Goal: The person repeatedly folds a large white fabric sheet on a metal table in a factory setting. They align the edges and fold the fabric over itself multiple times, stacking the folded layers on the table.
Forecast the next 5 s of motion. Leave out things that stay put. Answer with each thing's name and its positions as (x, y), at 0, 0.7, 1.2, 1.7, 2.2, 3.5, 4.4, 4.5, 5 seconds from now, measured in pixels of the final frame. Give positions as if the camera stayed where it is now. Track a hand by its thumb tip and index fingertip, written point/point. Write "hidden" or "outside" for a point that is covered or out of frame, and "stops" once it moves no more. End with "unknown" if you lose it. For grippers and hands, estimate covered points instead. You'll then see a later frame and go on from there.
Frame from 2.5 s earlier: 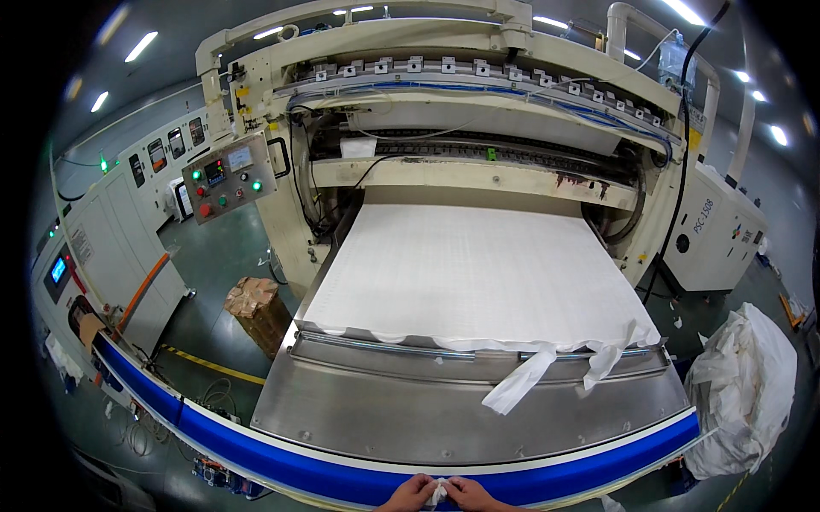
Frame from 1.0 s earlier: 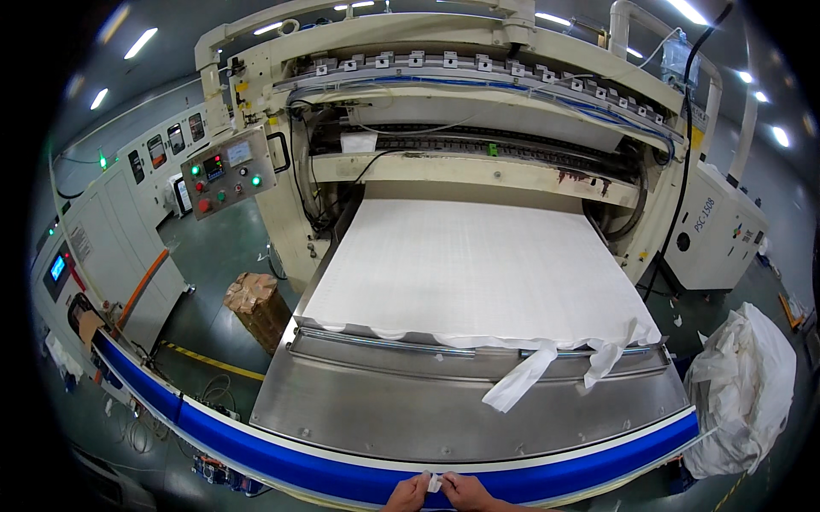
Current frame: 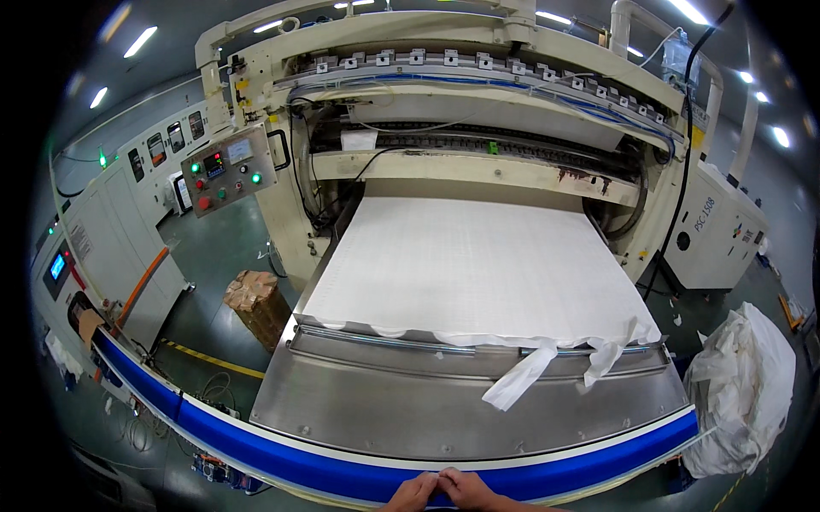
left hand: (433, 478)/(437, 488) (434, 474)/(437, 481) (431, 473)/(436, 492) (430, 474)/(435, 482) (434, 473)/(434, 491) (412, 470)/(421, 486) (473, 479)/(467, 485) stops
right hand: (437, 481)/(436, 478) (437, 488)/(435, 478) (436, 492)/(436, 483) (435, 487)/(437, 480) (435, 487)/(440, 483) (428, 486)/(429, 484) (700, 450)/(697, 452) (652, 457)/(650, 457) (513, 466)/(508, 469)

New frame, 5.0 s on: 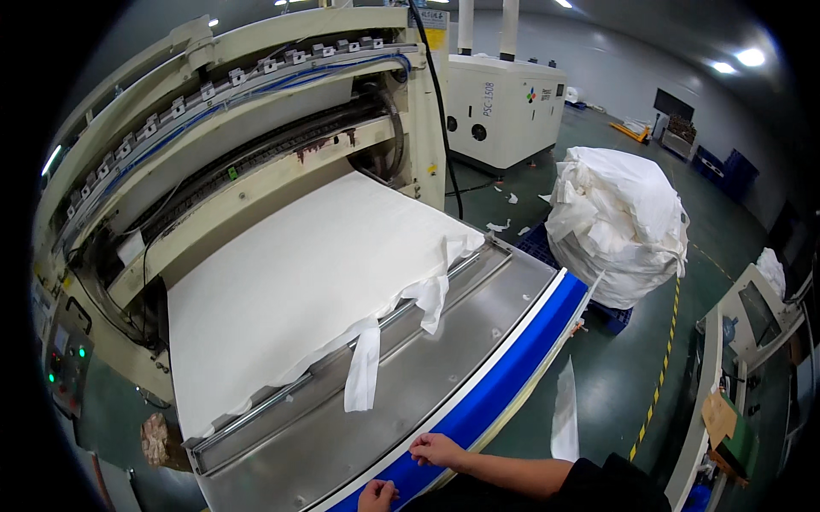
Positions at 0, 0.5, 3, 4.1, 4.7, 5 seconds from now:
left hand: (391, 484)/(393, 487) (388, 485)/(389, 490) (389, 478)/(388, 482) (386, 495)/(385, 498) (274, 471)/(264, 467) (263, 462)/(248, 455)
right hand: (410, 449)/(410, 451) (467, 421)/(468, 419) (482, 408)/(480, 403) (409, 450)/(406, 446) (299, 441)/(301, 437) (224, 430)/(227, 427)

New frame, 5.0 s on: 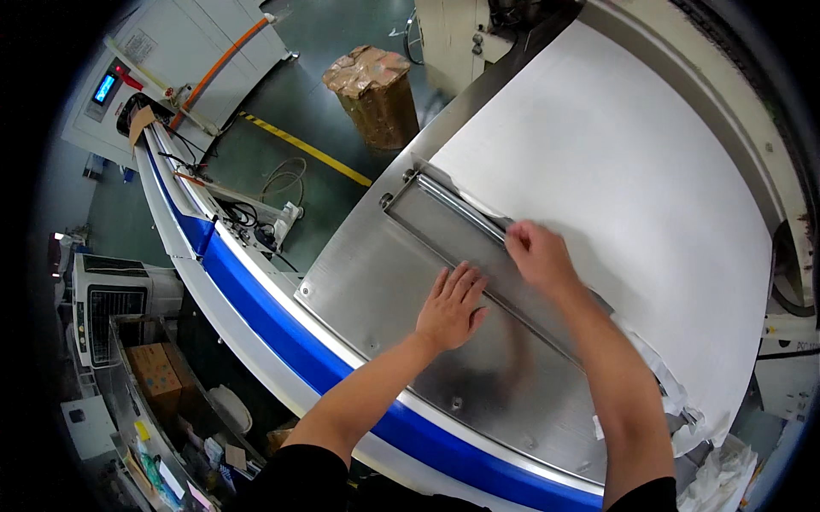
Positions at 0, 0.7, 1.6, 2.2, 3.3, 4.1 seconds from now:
ragged bundle of folded white fabric: (592, 292) (592, 292) (592, 292) (527, 252) (540, 273) (610, 345)
long metal stop bar: (538, 294) (538, 294) (525, 286) (518, 307) (522, 301) (563, 376)
left hand: (483, 310)/(482, 280) (464, 258)/(460, 228) (448, 200)/(456, 179) (429, 219)/(438, 202) (430, 221)/(441, 199) (410, 209)/(419, 197)
right hand: (512, 237)/(514, 234) (480, 175)/(485, 177) (482, 172)/(489, 172) (482, 174)/(490, 175) (479, 205)/(482, 206) (685, 398)/(676, 404)

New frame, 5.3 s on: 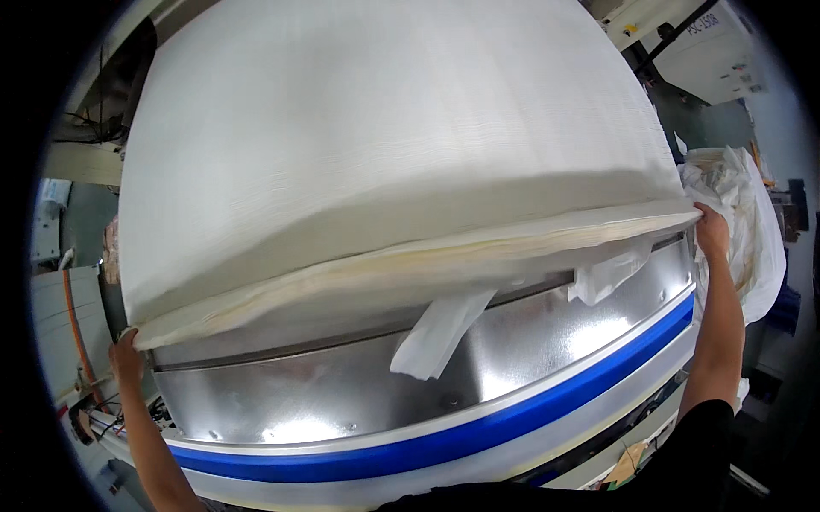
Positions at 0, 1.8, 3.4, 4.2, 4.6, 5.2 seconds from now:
ragged bundle of folded white fabric: (423, 262) (805, 260) (776, 283) stops
left hand: (127, 349)/(130, 330) (362, 432)/(364, 425) (532, 440)/(532, 430) (651, 423)/(649, 417) (692, 375)/(689, 369) (692, 351)/(684, 349)
right hand: (700, 218)/(694, 204) (744, 378)/(756, 371) (505, 470)/(506, 471) (601, 418)/(599, 418) (606, 405)/(606, 404) (671, 305)/(667, 308)

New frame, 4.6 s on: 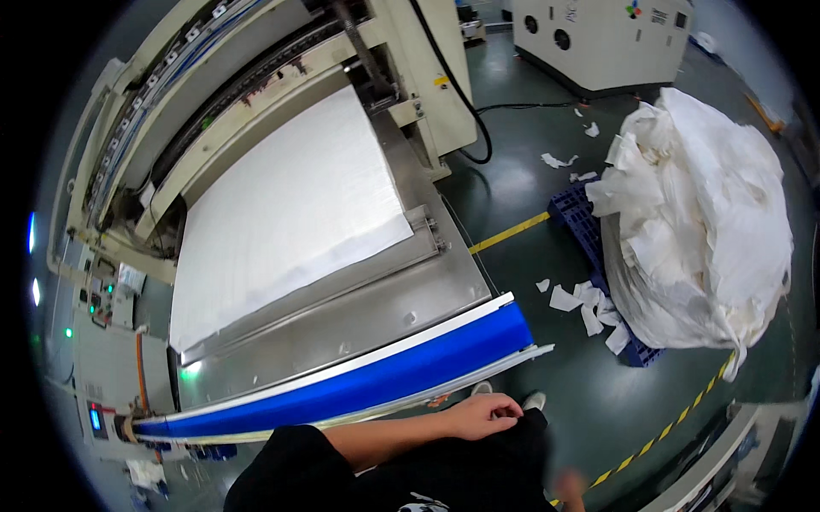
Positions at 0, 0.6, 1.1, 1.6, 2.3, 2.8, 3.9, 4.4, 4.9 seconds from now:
left hand: (507, 424)/(513, 416) (537, 391)/(531, 390) (476, 485)/(474, 488) (438, 489)/(438, 488) outside/(390, 511) (319, 502)/(321, 500) (173, 347)/(171, 352) stops
right hand: (550, 477)/(553, 476) (606, 339)/(605, 344) (574, 377)/(574, 374) (520, 413)/(524, 409) (334, 493)/(339, 489) (290, 470)/(302, 476) (207, 374)/(205, 364) (208, 376)/(207, 373) (186, 359)/(189, 357)

